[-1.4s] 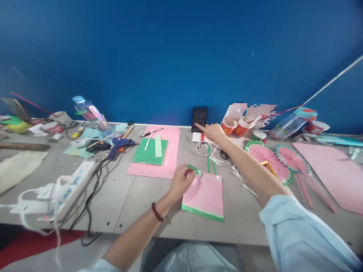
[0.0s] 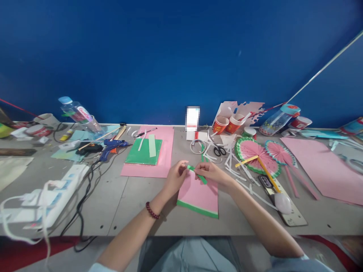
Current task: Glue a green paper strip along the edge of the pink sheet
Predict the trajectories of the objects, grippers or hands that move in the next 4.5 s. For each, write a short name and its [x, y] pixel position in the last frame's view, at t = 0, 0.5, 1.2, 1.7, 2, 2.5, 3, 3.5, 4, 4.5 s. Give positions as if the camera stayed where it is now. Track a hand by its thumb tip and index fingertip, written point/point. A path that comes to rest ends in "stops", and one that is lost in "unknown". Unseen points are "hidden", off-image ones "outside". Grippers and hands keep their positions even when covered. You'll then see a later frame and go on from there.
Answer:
small pink sheet with green border: [199, 193] [198, 193] [194, 191] [194, 190] [194, 190] [193, 191] [193, 190] [192, 189] stops
left hand: [188, 169]/[189, 163] [191, 169]/[191, 168] [188, 165]/[189, 167] [188, 165]/[188, 170] [187, 165]/[187, 171] [188, 166]/[188, 170] [189, 165]/[188, 169] [187, 165]/[188, 168] [187, 165]/[189, 165] [186, 164]/[187, 164]

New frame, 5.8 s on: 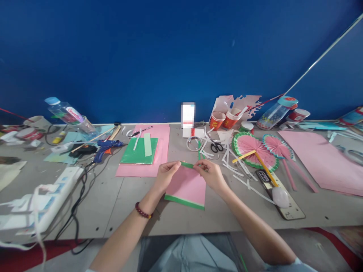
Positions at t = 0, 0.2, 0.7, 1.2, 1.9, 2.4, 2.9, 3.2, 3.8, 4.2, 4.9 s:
small pink sheet with green border: [186, 186] [189, 186] [188, 186] [184, 184] [184, 186] [184, 183] [183, 183] [182, 184] [182, 183] [183, 185] [185, 174]
left hand: [181, 163]/[183, 162] [181, 164]/[182, 162] [186, 167]/[189, 168] [182, 164]/[180, 170] [182, 164]/[174, 174] [181, 164]/[183, 163] [180, 162]/[181, 162] [179, 162]/[177, 155] [176, 161]/[173, 150] [182, 166]/[183, 163] [174, 160]/[173, 162]

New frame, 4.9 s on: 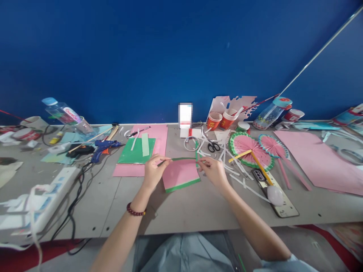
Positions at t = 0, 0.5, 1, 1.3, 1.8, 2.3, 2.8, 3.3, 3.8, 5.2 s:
small pink sheet with green border: [181, 174] [184, 176] [187, 178] [187, 184] stops
green paper strip: [183, 159] [184, 162] [185, 161] [184, 163] [182, 165] stops
left hand: [171, 159]/[170, 162] [175, 162]/[173, 164] [177, 163]/[176, 161] [174, 165]/[176, 161] [182, 176]/[183, 164] [179, 178]/[179, 164] [175, 178]/[174, 165] [174, 178]/[174, 165] [161, 166]/[164, 158] [182, 187]/[175, 171]
right hand: [199, 162]/[197, 163] [195, 164]/[192, 161] [198, 157]/[196, 158] [195, 159]/[193, 159] [186, 174]/[181, 164] [188, 177]/[185, 165] [191, 177]/[186, 165] [193, 176]/[189, 165] [196, 173]/[190, 163] [187, 181]/[187, 165]

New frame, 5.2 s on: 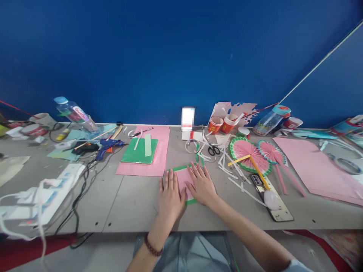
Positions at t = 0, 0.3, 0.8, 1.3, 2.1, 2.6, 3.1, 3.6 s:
small pink sheet with green border: [184, 185] [184, 185] [184, 185] [190, 185] [190, 165] [185, 181] stops
green paper strip: [180, 168] [180, 168] [180, 168] [185, 167] [203, 170] hidden hidden hidden
left hand: [182, 188]/[176, 172] [184, 189]/[176, 173] [184, 189]/[176, 173] [180, 188]/[178, 174] [177, 151]/[180, 152] [165, 196]/[173, 192] [172, 197]/[176, 195] [172, 197]/[177, 197]
right hand: [187, 182]/[187, 167] [188, 181]/[187, 166] [196, 171]/[193, 162] [200, 168]/[197, 164] [213, 161]/[210, 160] [206, 197]/[197, 194] [205, 191]/[200, 189] [204, 191]/[201, 194]

